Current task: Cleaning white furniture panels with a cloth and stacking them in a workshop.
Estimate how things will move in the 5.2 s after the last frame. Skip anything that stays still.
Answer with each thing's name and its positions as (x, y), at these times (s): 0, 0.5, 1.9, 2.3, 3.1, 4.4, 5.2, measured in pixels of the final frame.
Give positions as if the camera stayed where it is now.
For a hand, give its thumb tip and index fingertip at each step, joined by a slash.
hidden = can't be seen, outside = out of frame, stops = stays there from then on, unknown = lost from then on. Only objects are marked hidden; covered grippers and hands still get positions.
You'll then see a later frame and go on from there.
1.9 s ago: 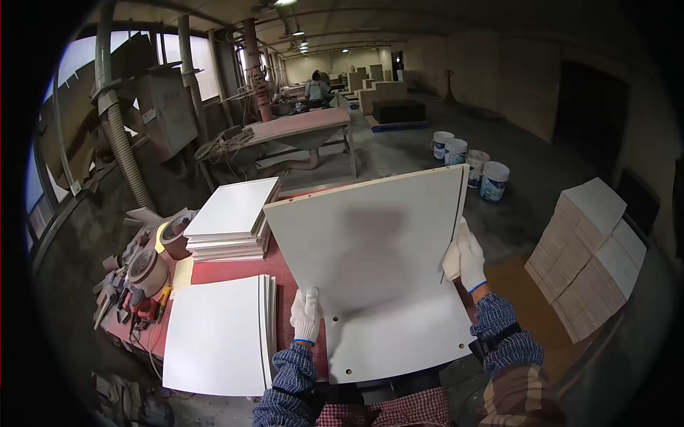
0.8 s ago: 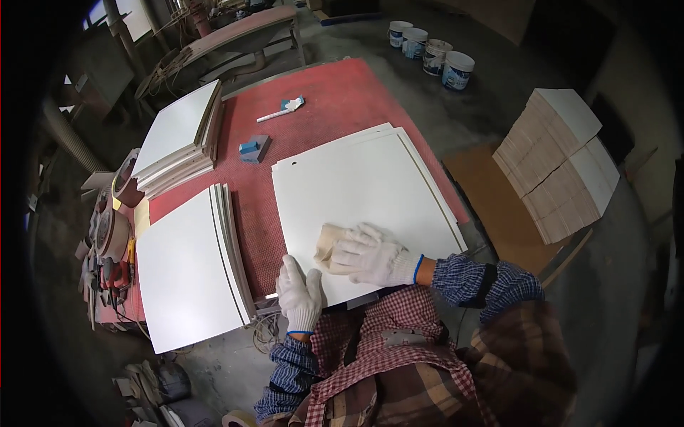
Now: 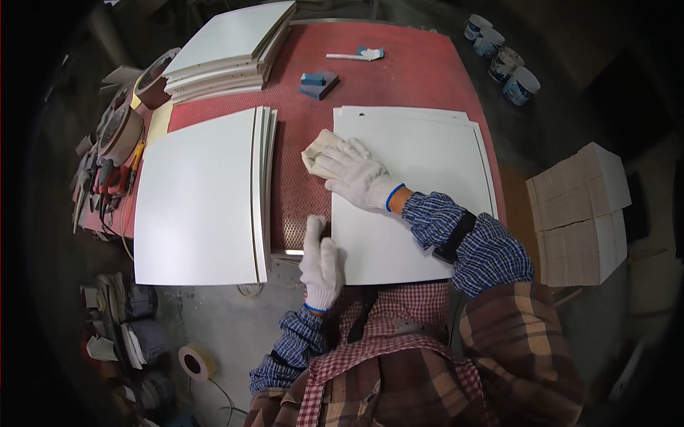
cream wiping cloth: (322, 153) (468, 208) (506, 290) (512, 267) (380, 187) (317, 200) (366, 196)
white grooved furniture panel: (411, 195) (407, 201) (393, 190) (307, 212) (197, 193) (209, 189) (209, 189)
left hand: (330, 243)/(312, 219) (311, 253)/(324, 260) (359, 257)/(364, 251) (212, 279)/(221, 269) (139, 270)/(159, 274) (349, 252)/(314, 218) (348, 252)/(330, 209)
right hand: (334, 183)/(326, 159) (449, 238)/(450, 217) (512, 284)/(518, 266) (525, 263)/(525, 250) (383, 227)/(386, 199) (332, 240)/(319, 214) (370, 237)/(360, 211)

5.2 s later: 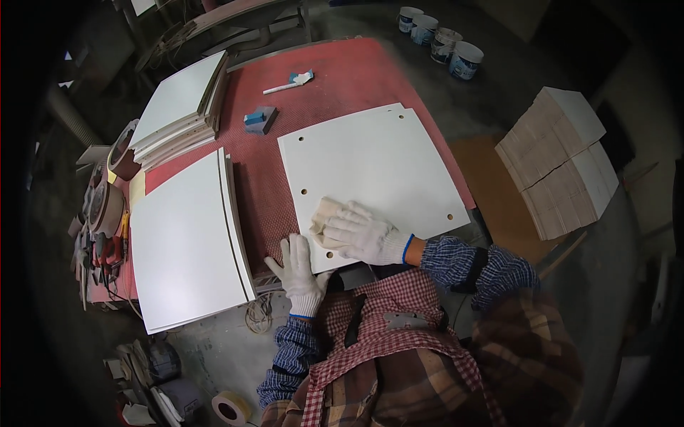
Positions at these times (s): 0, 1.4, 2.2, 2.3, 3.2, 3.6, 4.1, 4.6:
cream wiping cloth: (327, 217) (437, 191) (540, 191) (532, 180) (421, 166) (401, 143) (285, 153) (394, 171)
white grooved furniture panel: (369, 184) (369, 184) (390, 207) (383, 183) (365, 192) (365, 197) (373, 193) (373, 193)
left hand: (327, 272)/(298, 237) (328, 271)/(311, 236) (244, 279)/(231, 233) (237, 247)/(230, 210) (305, 223)/(293, 227) (318, 250)/(297, 231) (317, 240)/(305, 221) (279, 276)/(286, 267)
right hand: (341, 254)/(326, 232) (426, 218)/(433, 196) (566, 181)/(552, 166) (557, 166)/(543, 152) (421, 178)/(420, 161) (402, 162)/(401, 142) (296, 175)/(288, 157) (379, 198)/(380, 175)

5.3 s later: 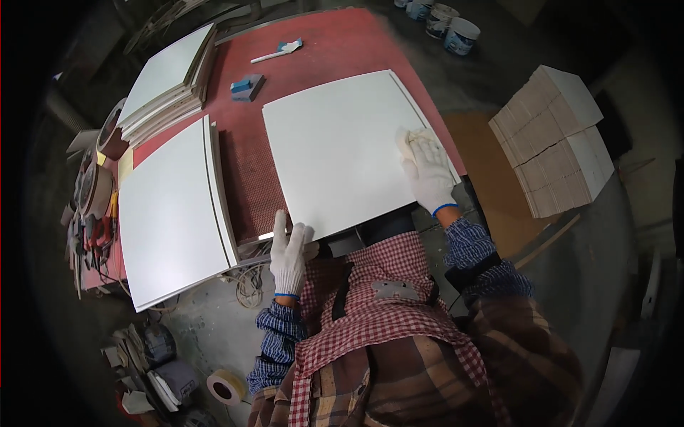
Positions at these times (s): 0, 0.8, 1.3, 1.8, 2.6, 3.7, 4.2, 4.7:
cream wiping cloth: (415, 143) (366, 74) (283, 232) (452, 225) (314, 280) (363, 161) (309, 91) (282, 227)
white grooved furniture panel: (353, 153) (344, 164) (348, 160) (346, 184) (197, 241) (172, 223) stops
left hand: (300, 225)/(289, 215) (283, 254)/(261, 232) (272, 248)/(268, 238) (293, 262)/(301, 261) (160, 322)/(173, 326) (347, 233)/(308, 199) (347, 234)/(307, 203) (310, 245)/(260, 225)
right hand: (400, 171)/(405, 148) (357, 97)/(355, 79) (299, 262)/(280, 239) (453, 213)/(457, 201) (304, 269)/(302, 248) (373, 186)/(362, 160) (319, 107)/(314, 89) (307, 238)/(284, 224)

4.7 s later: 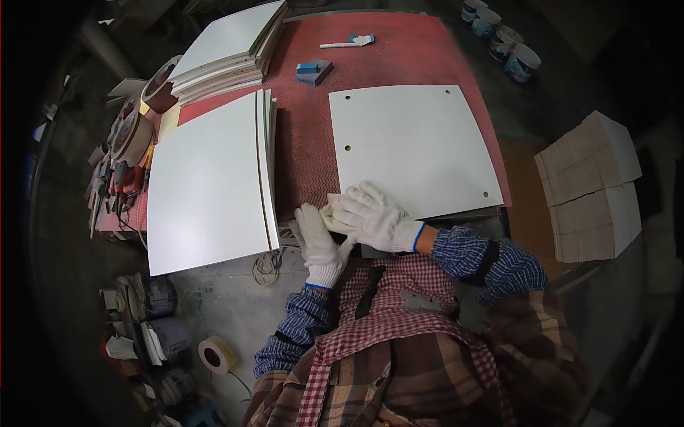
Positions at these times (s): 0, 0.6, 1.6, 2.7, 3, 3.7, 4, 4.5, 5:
cream wiping cloth: (336, 213) (394, 183) (477, 166) (376, 189) (472, 166) (470, 107) (381, 79) (437, 159) (500, 240)
white grooved furniture panel: (415, 153) (415, 153) (415, 153) (415, 153) (415, 153) (420, 149) (428, 149) (431, 146) (423, 167)
left hand: (356, 237)/(314, 206) (395, 211)/(375, 179) (393, 206)/(377, 178) (334, 255)/(319, 234) (330, 260)/(319, 245) (362, 221)/(374, 236) (366, 221)/(377, 237) (353, 207)/(373, 227) (362, 243)/(373, 260)
right hand: (357, 230)/(338, 211) (402, 205)/(402, 180) (472, 187)/(481, 166) (387, 220)/(381, 191) (456, 182)/(464, 160) (466, 117)/(474, 102) (379, 94)/(380, 76) (432, 189)/(431, 162) (498, 233)/(505, 224)

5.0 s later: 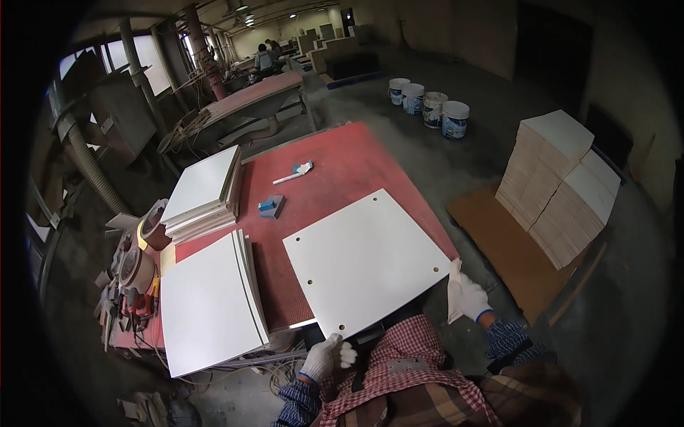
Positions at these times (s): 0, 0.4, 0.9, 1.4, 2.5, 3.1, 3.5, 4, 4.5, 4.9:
cream wiping cloth: (455, 290) (461, 281) (430, 189) (380, 181) (361, 262) (359, 208) (295, 286) (392, 261) (345, 293) (415, 229)
white grooved furniture panel: (366, 262) (364, 268) (345, 216) (313, 185) (368, 258) (362, 274) (367, 273) (366, 272) (369, 264) (363, 264)
left hand: (331, 331)/(346, 343) (324, 331)/(331, 326) (254, 263)/(267, 255) (271, 228)/(264, 233) (318, 314)/(316, 326) (332, 327)/(344, 327) (298, 333)/(342, 327) (287, 331)/(335, 321) (304, 317)/(326, 314) (329, 311)/(341, 317)
right hand: (448, 286)/(455, 276) (472, 269)/(468, 264) (449, 175)/(435, 166) (387, 163)/(385, 162) (376, 285)/(366, 267) (362, 218)/(363, 201) (309, 305)/(296, 289) (390, 281)/(390, 261) (348, 321)/(343, 295) (415, 242)/(421, 222)

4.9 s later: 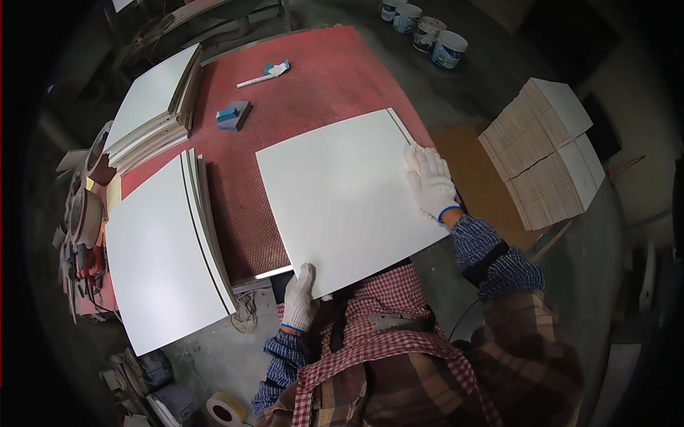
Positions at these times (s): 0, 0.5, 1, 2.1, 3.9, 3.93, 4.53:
cream wiping cloth: (416, 160) (269, 155) (306, 265) (348, 280) (267, 136) stops
white grooved furniture panel: (347, 200) (355, 212) (347, 204) (210, 288) (193, 272) (194, 274) (212, 288)
stack of white panels: (171, 256) (171, 256) (171, 256) (171, 256) (187, 273) (187, 275) (205, 288)
left hand: (303, 261)/(317, 266) (309, 276)/(325, 280) (268, 273)/(299, 258) (185, 371)/(193, 358) (171, 325)/(165, 326) (174, 329)/(168, 329) (177, 335)/(195, 338)
right hand: (411, 175)/(420, 151) (274, 174)/(273, 149) (311, 289)/(304, 260) (344, 248)/(331, 244) (245, 232)/(258, 225) (247, 231)/(260, 224) (230, 206)/(252, 225)

